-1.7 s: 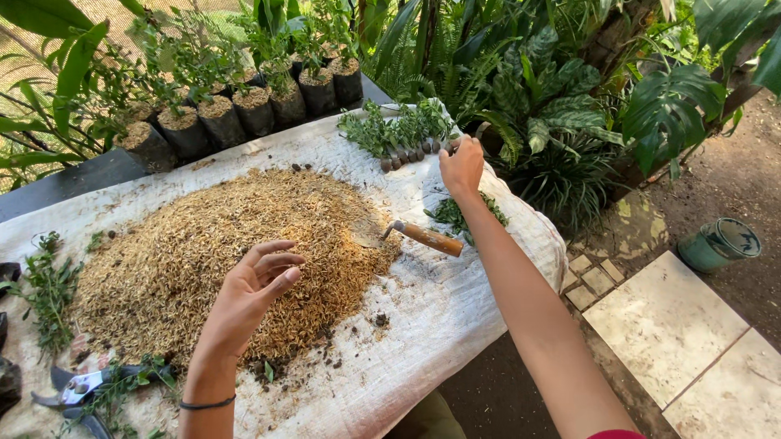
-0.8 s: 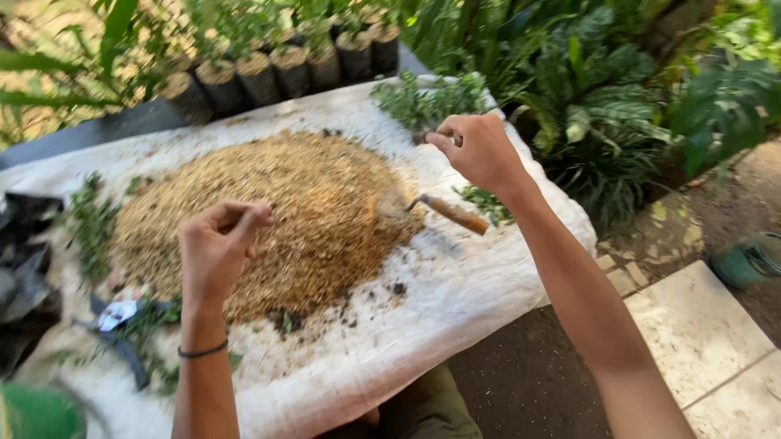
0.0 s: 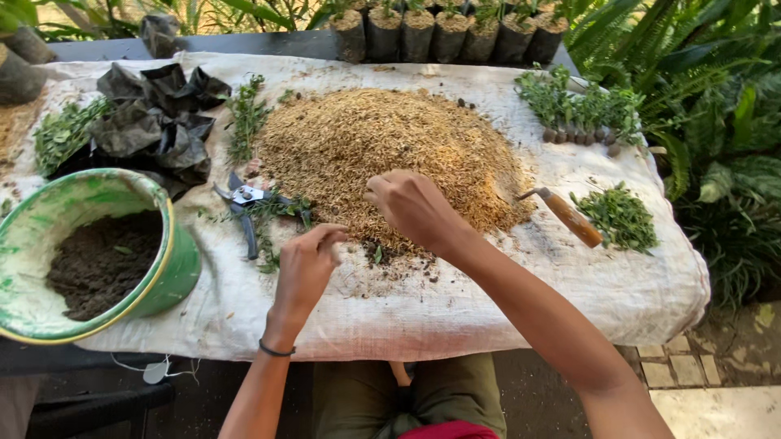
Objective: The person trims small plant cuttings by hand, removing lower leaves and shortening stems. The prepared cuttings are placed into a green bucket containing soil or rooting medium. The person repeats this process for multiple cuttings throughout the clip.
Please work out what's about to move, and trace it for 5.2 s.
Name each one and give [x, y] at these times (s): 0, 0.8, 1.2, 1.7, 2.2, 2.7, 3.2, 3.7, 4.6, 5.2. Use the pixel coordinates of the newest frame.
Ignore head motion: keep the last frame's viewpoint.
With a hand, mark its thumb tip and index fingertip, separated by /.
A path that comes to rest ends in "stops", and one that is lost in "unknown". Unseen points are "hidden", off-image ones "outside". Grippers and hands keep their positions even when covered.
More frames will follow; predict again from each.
long leafy cutting bunch: [281, 210] [281, 210] [268, 210] [291, 185] [318, 183] [337, 180] [415, 157] [379, 183] [369, 173] [363, 178]
left hand: [338, 233]/[347, 229] [259, 252]/[243, 238] [241, 252]/[232, 237] [277, 218]/[275, 213] [337, 210]/[338, 202] [343, 214]/[337, 200] [334, 219]/[323, 199] [346, 208]/[322, 178] [367, 225]/[366, 218] [376, 228]/[373, 225]
right hand: [377, 198]/[372, 189] [307, 237]/[305, 217] [279, 220]/[277, 203] [306, 187]/[303, 182] [356, 218]/[351, 211] [371, 228]/[361, 219] [392, 205]/[384, 200] [374, 242]/[371, 238] [374, 235]/[365, 226] [377, 238]/[367, 227]

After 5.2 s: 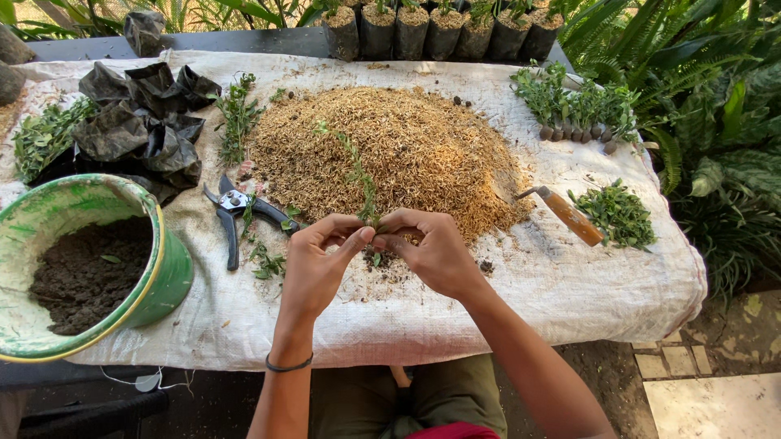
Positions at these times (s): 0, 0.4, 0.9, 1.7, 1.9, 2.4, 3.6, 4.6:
long leafy cutting bunch: [361, 180] [350, 181] [367, 178] [332, 180] [335, 184] [329, 196] [184, 257] [303, 221]
short broad-leaved cutting: hidden hidden hidden hidden hidden hidden [292, 221] [355, 209]
left hand: [376, 232]/[372, 229] [375, 232]/[374, 231] [367, 229]/[372, 227] [378, 242]/[379, 236] [372, 240]/[367, 224] [371, 254]/[370, 253] [247, 287]/[247, 285] [339, 247]/[343, 245]
right hand: [377, 242]/[366, 231] [381, 245]/[374, 234] [374, 256]/[369, 247] [375, 254]/[370, 249] [374, 252]/[366, 245] [367, 259]/[361, 257] [325, 229]/[319, 225] [355, 242]/[351, 239]

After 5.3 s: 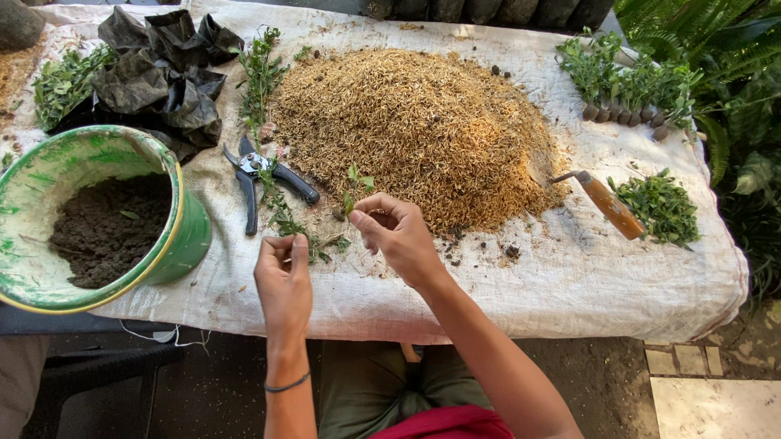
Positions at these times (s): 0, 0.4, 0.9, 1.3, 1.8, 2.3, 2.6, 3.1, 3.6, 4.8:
long leafy cutting bunch: [281, 213] [320, 181] [329, 180] [330, 185] [293, 215] [290, 214] [300, 197] [323, 189] [328, 182] [143, 180]
short broad-leaved cutting: [356, 187] [361, 193] [365, 195] [374, 198] [389, 193] [383, 194] [389, 186] [366, 200] [365, 203] hidden
left hand: [299, 237]/[299, 242] [345, 239]/[350, 236] [361, 237]/[361, 240] [366, 238]/[368, 238] [351, 239]/[354, 239] [339, 240]/[344, 239] [332, 230]/[333, 233] [360, 238]/[361, 235] [361, 241]/[361, 238] [218, 224]/[226, 219]
right hand: [353, 216]/[349, 217] [359, 221]/[362, 221] [374, 216]/[366, 216] [371, 225]/[367, 223] [381, 213]/[379, 215] [370, 219]/[369, 223] [381, 213]/[380, 214] [359, 227]/[358, 225] [356, 230]/[356, 230] [248, 230]/[247, 232]

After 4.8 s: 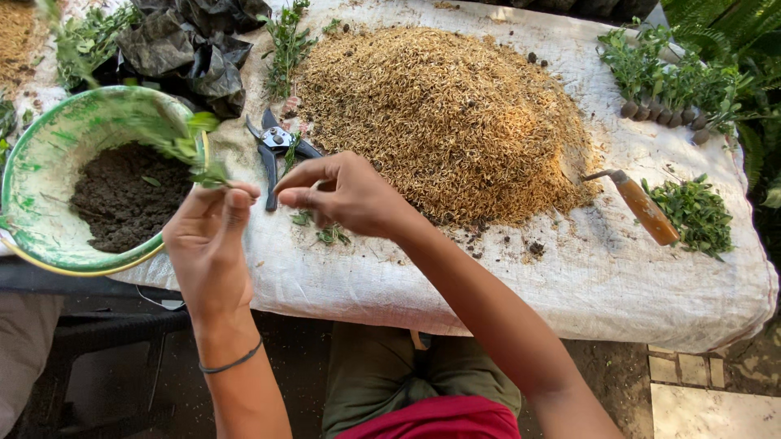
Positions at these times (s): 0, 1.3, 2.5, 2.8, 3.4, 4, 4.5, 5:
long leafy cutting bunch: [177, 144] [234, 173] [422, 159] [421, 157] [384, 158] [326, 160] [380, 148] [401, 155]
small thin green cutting: [292, 152] [338, 114] [475, 176] [475, 187] [430, 216] [361, 203] [401, 164] hidden
left hand: [249, 196]/[256, 191] [284, 214]/[285, 213] [447, 217]/[452, 218] [457, 211]/[463, 207] [412, 190]/[415, 184] [354, 186]/[355, 182] [400, 199]/[399, 193] [411, 205]/[408, 197]
right hand: [279, 204]/[276, 206] [346, 124]/[325, 141] [456, 209]/[452, 199] [476, 212]/[470, 205] [432, 219]/[429, 215] [371, 217]/[366, 208] [409, 201]/[408, 190] [415, 210]/[422, 198]

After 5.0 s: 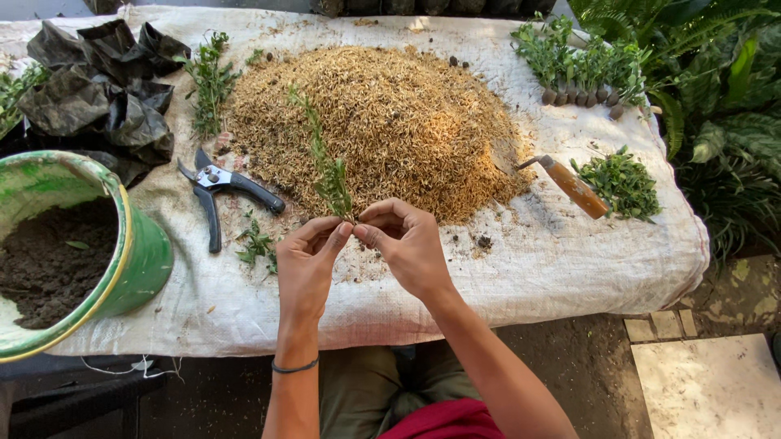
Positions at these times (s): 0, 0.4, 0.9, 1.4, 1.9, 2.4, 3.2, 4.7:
long leafy cutting bunch: [330, 177] [339, 182] [314, 179] [293, 214] [146, 260] [164, 267] [164, 259] [272, 218]
bushy green sprig: [256, 244] [256, 244] [256, 244] [256, 244] [256, 244] [267, 258] [265, 236] [293, 196]
left hand: [349, 224]/[346, 216] [363, 234]/[361, 222] [354, 225]/[353, 223] [353, 267]/[334, 269] [220, 275]/[217, 278] [227, 274]/[226, 280] [223, 267]/[224, 273] [329, 229]/[329, 225]
right hand: [352, 228]/[357, 215] [363, 234]/[364, 224] [354, 239]/[350, 233] [336, 266]/[338, 268] [304, 249]/[302, 241] [244, 238]/[264, 231] [244, 220]/[246, 219] [334, 233]/[332, 232]

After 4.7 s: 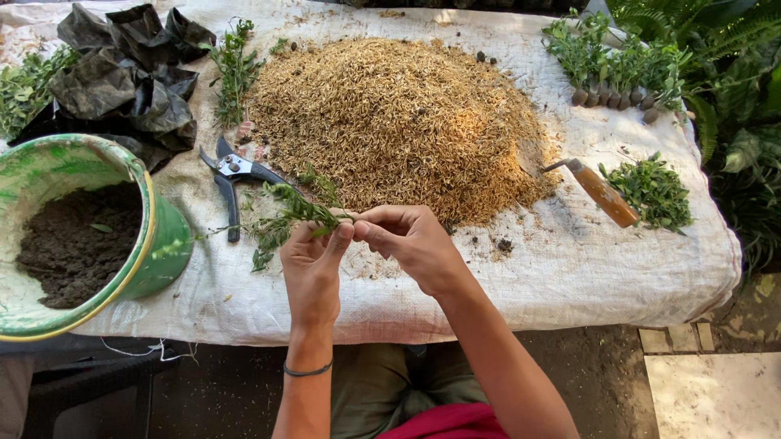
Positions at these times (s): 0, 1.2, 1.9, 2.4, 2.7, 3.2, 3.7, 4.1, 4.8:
long leafy cutting bunch: [293, 210] [240, 232] [245, 219] [318, 205] [337, 208] [331, 204] [318, 211] [367, 216] [208, 294]
bushy green sprig: [317, 189] hidden hidden [270, 237] stops
left hand: [350, 224]/[349, 220] [287, 237]/[290, 232] [301, 230]/[305, 223] [361, 234]/[357, 229] [370, 242]/[366, 238] [361, 236]/[360, 235] [368, 254]/[358, 256] [397, 264]/[386, 270] [274, 302]/[277, 293]
right hand: [354, 227]/[352, 227] [338, 247]/[335, 246] [331, 235]/[327, 234] [368, 232]/[364, 231] [379, 242]/[371, 242] [369, 247]/[362, 244] [363, 262]/[365, 265] [392, 267]/[391, 270] [326, 255]/[325, 257]

